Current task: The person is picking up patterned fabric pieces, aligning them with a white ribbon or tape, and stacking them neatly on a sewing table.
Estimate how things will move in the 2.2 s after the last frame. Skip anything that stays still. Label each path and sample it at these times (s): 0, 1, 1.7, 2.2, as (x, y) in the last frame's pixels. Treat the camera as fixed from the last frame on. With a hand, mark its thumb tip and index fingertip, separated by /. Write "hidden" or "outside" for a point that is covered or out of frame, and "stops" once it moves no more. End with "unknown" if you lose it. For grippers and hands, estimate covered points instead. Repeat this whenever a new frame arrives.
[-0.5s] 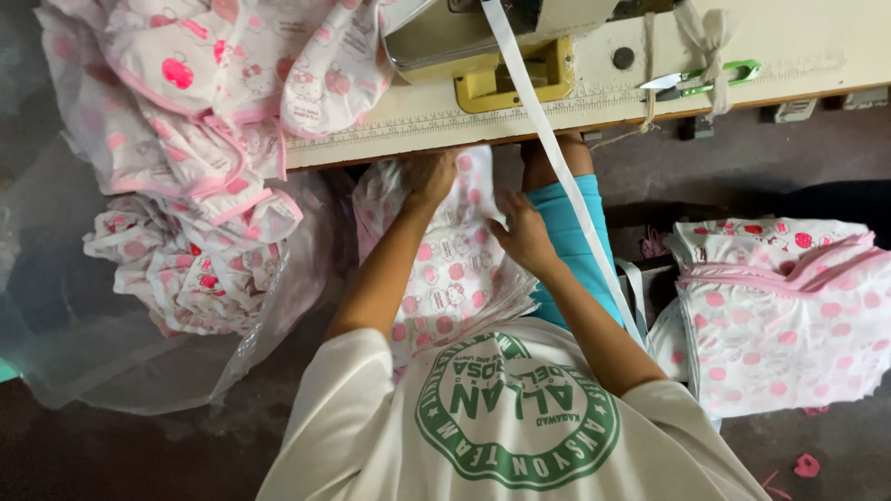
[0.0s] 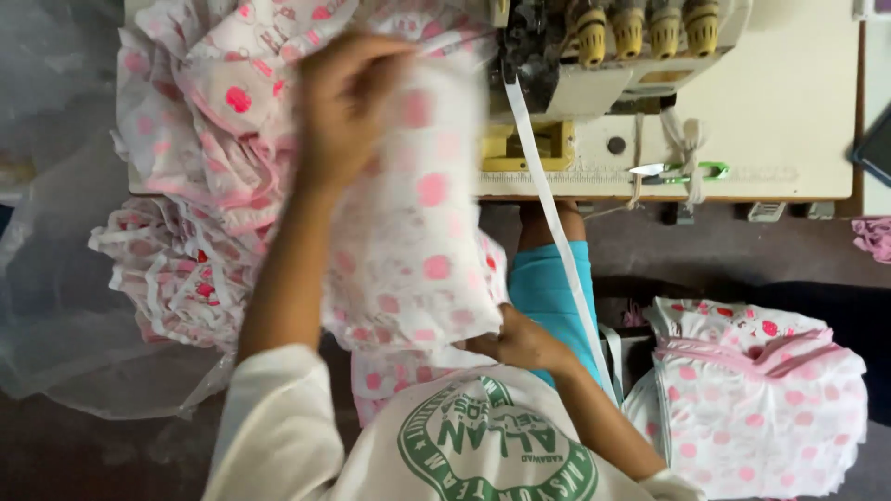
white fabric piece with pink print: (411, 209) (439, 194) (424, 184) (416, 128)
white elastic ribbon: (548, 209) (519, 217) (510, 209) (515, 157)
left hand: (407, 59)/(413, 58) (447, 128)/(454, 110) (311, 205)/(313, 223) (266, 73)/(266, 95)
right hand: (461, 340)/(453, 323) (520, 299)/(508, 314) (512, 303)/(502, 292) (518, 200)/(514, 183)

